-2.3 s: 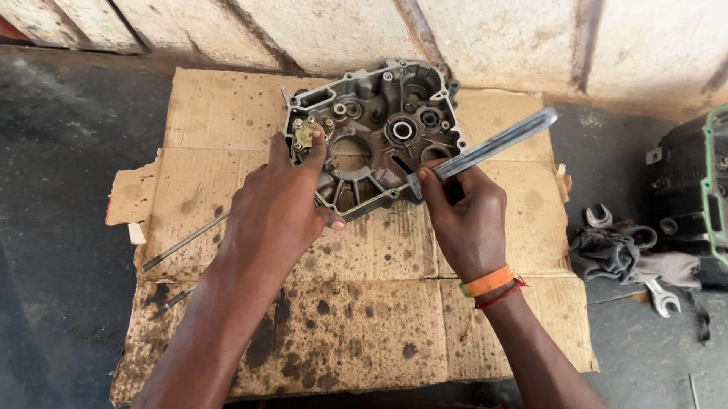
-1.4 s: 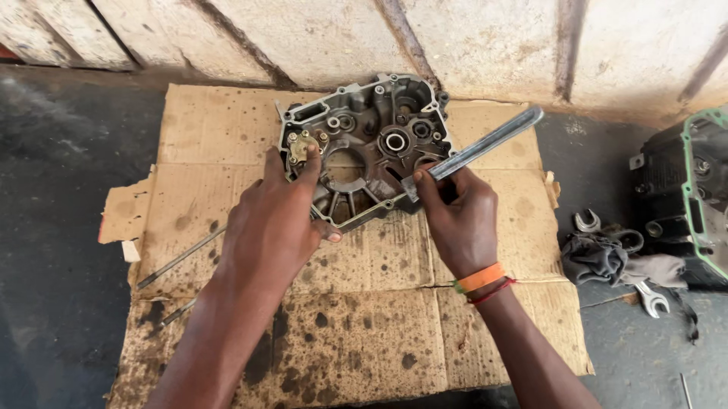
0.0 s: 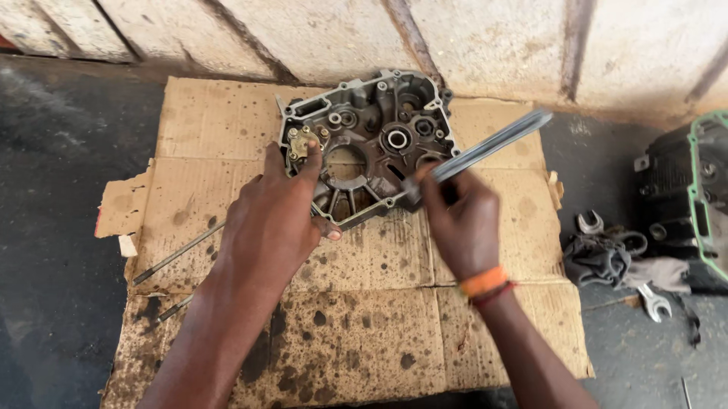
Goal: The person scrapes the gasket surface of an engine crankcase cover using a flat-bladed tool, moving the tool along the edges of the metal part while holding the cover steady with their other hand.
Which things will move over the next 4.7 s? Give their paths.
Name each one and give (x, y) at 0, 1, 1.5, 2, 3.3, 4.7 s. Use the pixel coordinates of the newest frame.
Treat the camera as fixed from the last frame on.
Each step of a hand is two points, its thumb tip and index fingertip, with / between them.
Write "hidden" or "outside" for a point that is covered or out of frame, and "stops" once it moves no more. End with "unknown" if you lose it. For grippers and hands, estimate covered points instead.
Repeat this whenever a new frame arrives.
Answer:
long flat metal scraper blade: (479, 152) (452, 156) (454, 157) (536, 151) (428, 186) (467, 162)
right hand: (423, 175)/(424, 180) (403, 185)/(403, 181) (407, 188)/(407, 184) (475, 166)/(476, 158) (396, 202)/(394, 187) (411, 181)/(414, 179)

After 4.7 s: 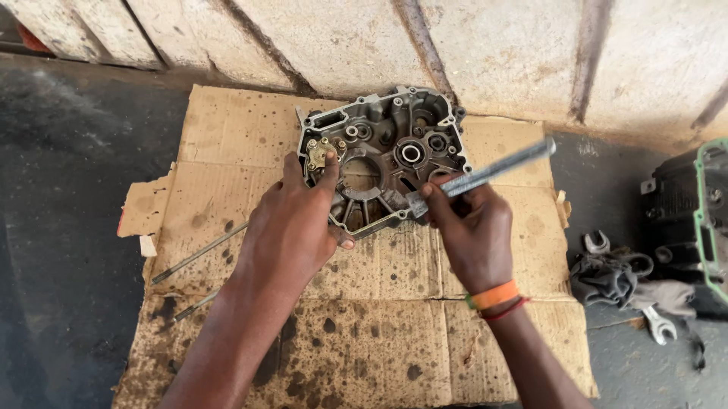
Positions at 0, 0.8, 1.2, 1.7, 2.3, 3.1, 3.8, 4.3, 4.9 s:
long flat metal scraper blade: (482, 175) (453, 190) (445, 185) (418, 187) (475, 178) (479, 182) (472, 170) (472, 159) (466, 147)
left hand: (326, 230)/(331, 153) (314, 231)/(330, 152) (316, 233)/(328, 157) (306, 229)/(329, 158) (316, 235)/(329, 153) (204, 264)/(139, 200) (370, 239)/(303, 161) (363, 245)/(302, 167) (359, 240)/(306, 156)
right hand: (427, 191)/(429, 189) (400, 204)/(401, 199) (404, 198)/(405, 194) (381, 205)/(387, 212) (429, 193)/(433, 194) (428, 195)/(431, 191) (420, 194)/(427, 198) (421, 186)/(425, 188) (423, 182)/(427, 192)

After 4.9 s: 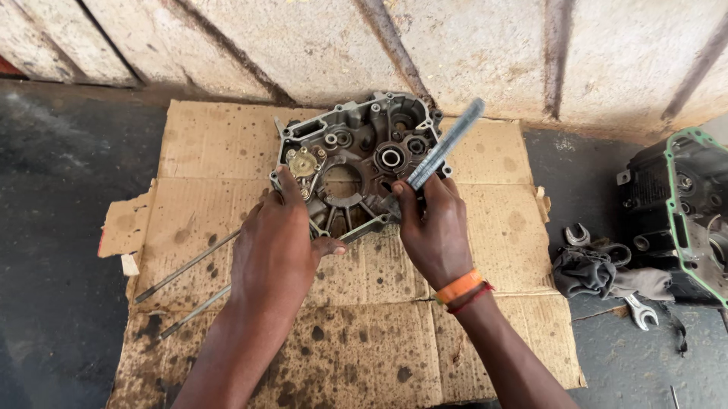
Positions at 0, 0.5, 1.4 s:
long flat metal scraper blade: (439, 152) (442, 156) (425, 170)
right hand: (399, 188)/(405, 198) (397, 190)/(405, 194) (380, 212)/(391, 200)

